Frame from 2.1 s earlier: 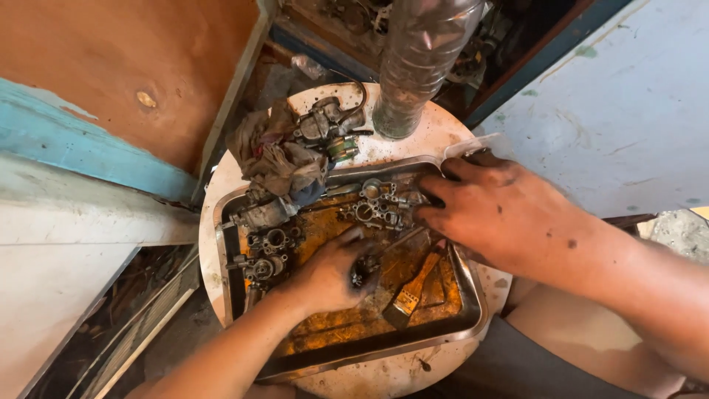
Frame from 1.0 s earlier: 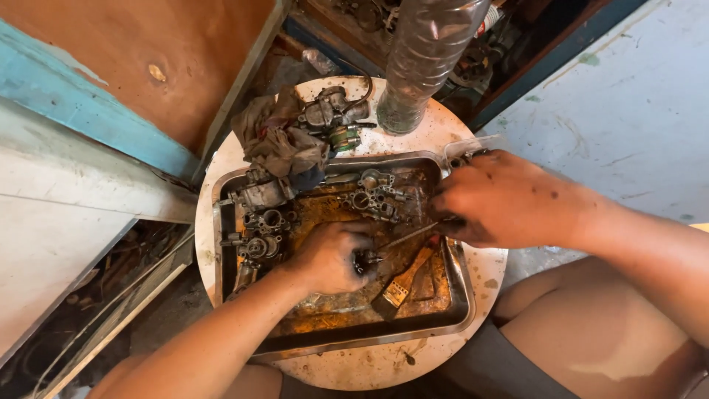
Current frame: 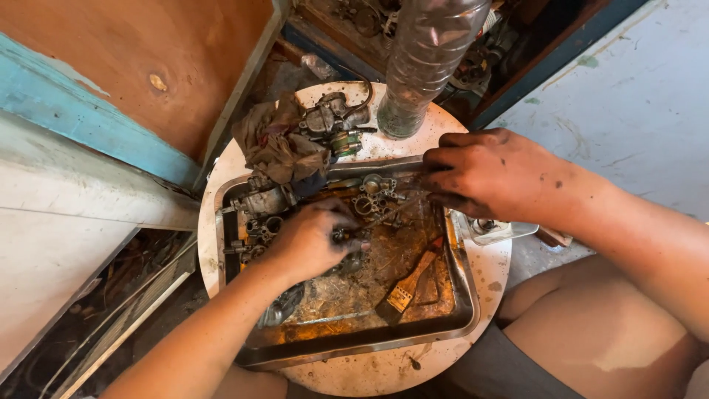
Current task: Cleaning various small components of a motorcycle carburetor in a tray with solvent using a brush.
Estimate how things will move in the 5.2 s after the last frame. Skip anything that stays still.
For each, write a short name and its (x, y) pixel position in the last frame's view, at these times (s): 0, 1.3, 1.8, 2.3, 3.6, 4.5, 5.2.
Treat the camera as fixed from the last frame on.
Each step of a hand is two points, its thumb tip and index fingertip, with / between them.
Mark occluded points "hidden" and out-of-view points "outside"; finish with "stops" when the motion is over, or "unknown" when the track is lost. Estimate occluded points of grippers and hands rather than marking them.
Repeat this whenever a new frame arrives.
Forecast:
metal screwdriver shaft: (390, 214) (393, 234) (385, 249) (388, 240) (393, 247) (400, 240) (401, 237)
greasy carburetor body: (347, 242) (346, 258) (342, 260) (348, 255) (347, 265) (349, 253) (350, 256)
left hand: (360, 248)/(357, 234) (339, 279)/(350, 233) (336, 289)/(356, 229) (348, 289)/(354, 211) (339, 286)/(359, 235) (352, 284)/(362, 225) (351, 284)/(360, 232)
right hand: (432, 196)/(441, 189) (441, 221)/(441, 216) (433, 235)/(442, 244) (448, 219)/(456, 247) (437, 238)/(427, 233) (456, 236)/(461, 235) (450, 242)/(446, 231)

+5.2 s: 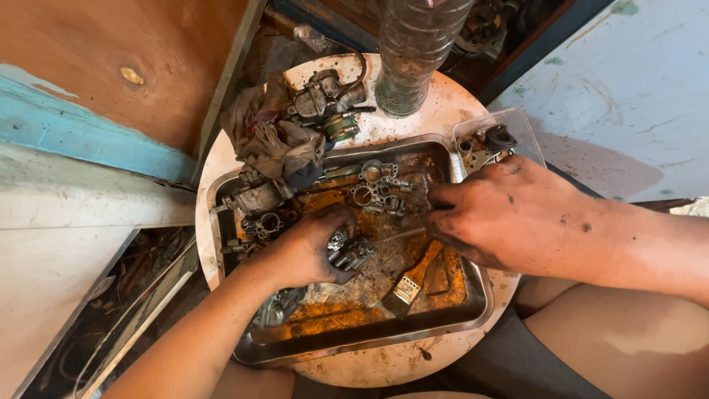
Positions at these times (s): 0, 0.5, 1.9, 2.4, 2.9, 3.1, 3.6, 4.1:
left hand: (351, 282)/(358, 226) (351, 282)/(355, 234) (352, 280)/(357, 209) (354, 276)/(356, 238) (356, 275)/(356, 237) (353, 276)/(357, 206) (357, 273)/(359, 231) (355, 276)/(359, 206)
right hand: (454, 239)/(449, 227) (449, 234)/(461, 229) (469, 261)/(443, 247) (477, 249)/(431, 221) (500, 214)/(437, 220) (481, 246)/(435, 235) (475, 245)/(449, 227) (450, 231)/(437, 221)

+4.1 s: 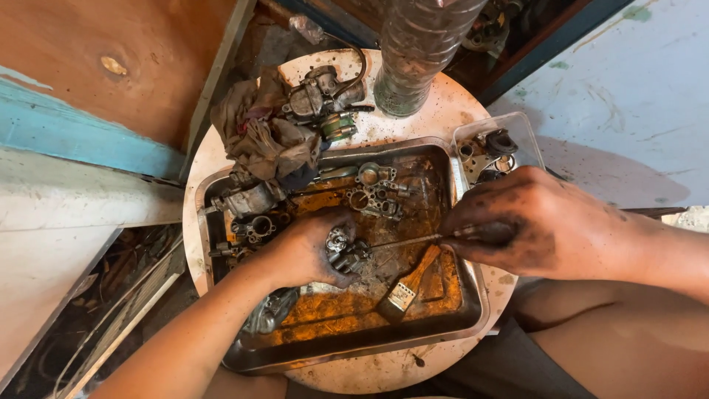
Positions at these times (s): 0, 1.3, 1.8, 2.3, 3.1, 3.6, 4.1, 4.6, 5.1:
metal screwdriver shaft: (404, 242) (411, 239) (436, 231) (403, 224) (393, 237) (379, 256) stops
amber screwdriver handle: (485, 232) (491, 215) (497, 201) (449, 198) (428, 211) (431, 222) stops
greasy carburetor body: (346, 250) (343, 244) (346, 240) (348, 240) (334, 233) (336, 227) (334, 226) (337, 221) (332, 207)
left hand: (348, 285)/(355, 212) (355, 282)/(357, 217) (352, 283)/(356, 220) (354, 281)/(352, 243) (364, 289)/(340, 257) (356, 271)/(328, 242) (357, 274)/(327, 220) (360, 268)/(326, 208) (345, 255)/(327, 204)
right hand: (451, 250)/(438, 239) (458, 241)/(456, 228) (480, 224)/(486, 232) (449, 216)/(443, 198) (442, 233)/(427, 214) (424, 217)/(434, 192) (421, 211)/(426, 191) (418, 199)/(412, 177) (424, 199)/(426, 186)

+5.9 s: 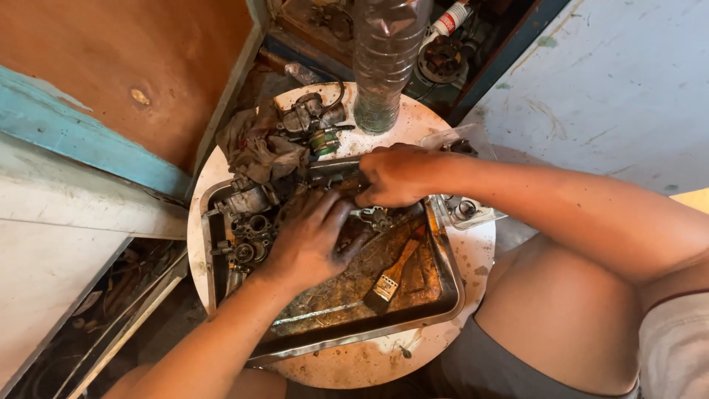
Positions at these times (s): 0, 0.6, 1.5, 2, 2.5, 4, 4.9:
metal screwdriver shaft: (371, 244) (371, 244) (371, 244) (371, 244) (371, 244) (328, 185) (332, 202)
amber screwdriver handle: (410, 213) (410, 213) (410, 213) (410, 213) (403, 219) (347, 124) (445, 17)
metal carburetor housing with round openings: (371, 208) (359, 193) (356, 198) (359, 199) (358, 203) (340, 209) (340, 209)
left hand: (361, 238)/(353, 209) (352, 223)/(351, 212) (350, 219)/(345, 205) (349, 219)/(347, 210) (347, 221)/(348, 209) (331, 203)/(337, 192) (326, 227)/(341, 240)
right hand: (361, 213)/(382, 196) (366, 208)/(379, 194) (383, 208)/(363, 186) (369, 204)/(351, 180) (419, 222)/(412, 209) (333, 135)/(339, 126) outside

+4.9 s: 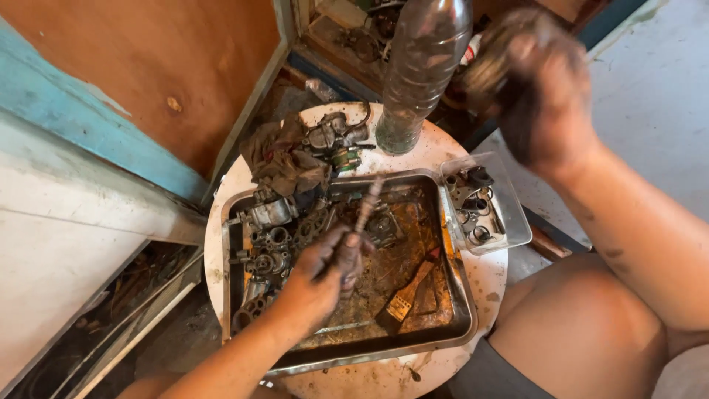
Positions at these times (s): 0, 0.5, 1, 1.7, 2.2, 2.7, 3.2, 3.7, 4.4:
metal screwdriver shaft: (359, 222) (306, 192) (296, 204) (328, 237) (342, 235) (329, 199) (317, 170) (285, 180) (322, 190)
amber screwdriver handle: (495, 64) (389, 195) (378, 220) (383, 223) (382, 215) (373, 217) (368, 208) (376, 180) (381, 181)
left hand: (357, 247)/(370, 260) (315, 212)/(328, 214) (305, 218)/(315, 218) (340, 240)/(355, 237) (366, 277)/(330, 190) (339, 234)/(333, 191) (293, 187)/(289, 153) (264, 178)/(272, 170) (328, 221)/(314, 170)
right hand: (513, 44)/(495, 42) (377, 228)/(369, 192) (371, 239)/(353, 216) (371, 240)/(346, 226) (377, 240)/(359, 223) (365, 242)/(350, 223) (356, 231)/(343, 206) (361, 194)/(356, 167) (368, 200)/(366, 172)

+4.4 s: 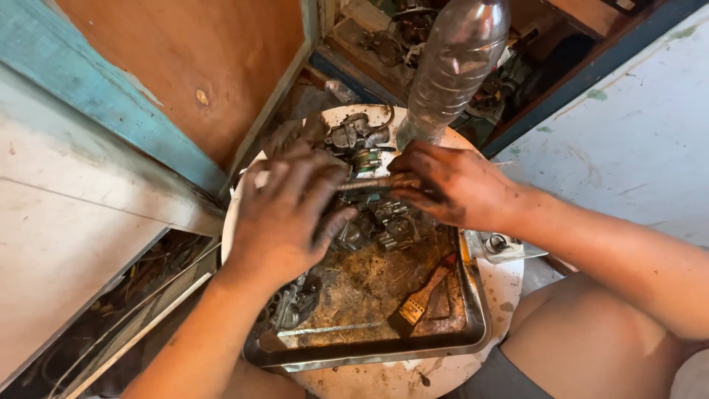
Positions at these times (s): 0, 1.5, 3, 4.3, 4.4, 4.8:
metal screwdriver shaft: (349, 186) (390, 210) (357, 189) (400, 195) stops
amber screwdriver handle: (412, 181) (446, 202) (390, 162) (399, 132) (394, 135) (394, 135)
left hand: (354, 217)/(343, 167) (367, 236)/(388, 203) (360, 209)/(364, 188) (393, 233)/(402, 225) (393, 233)/(401, 229) (392, 230)/(401, 223)
right hand: (395, 199)/(395, 171) (479, 115)/(431, 133) (398, 175)/(383, 151) (395, 166)/(407, 110) (391, 168)/(398, 116) (390, 167)/(400, 114)

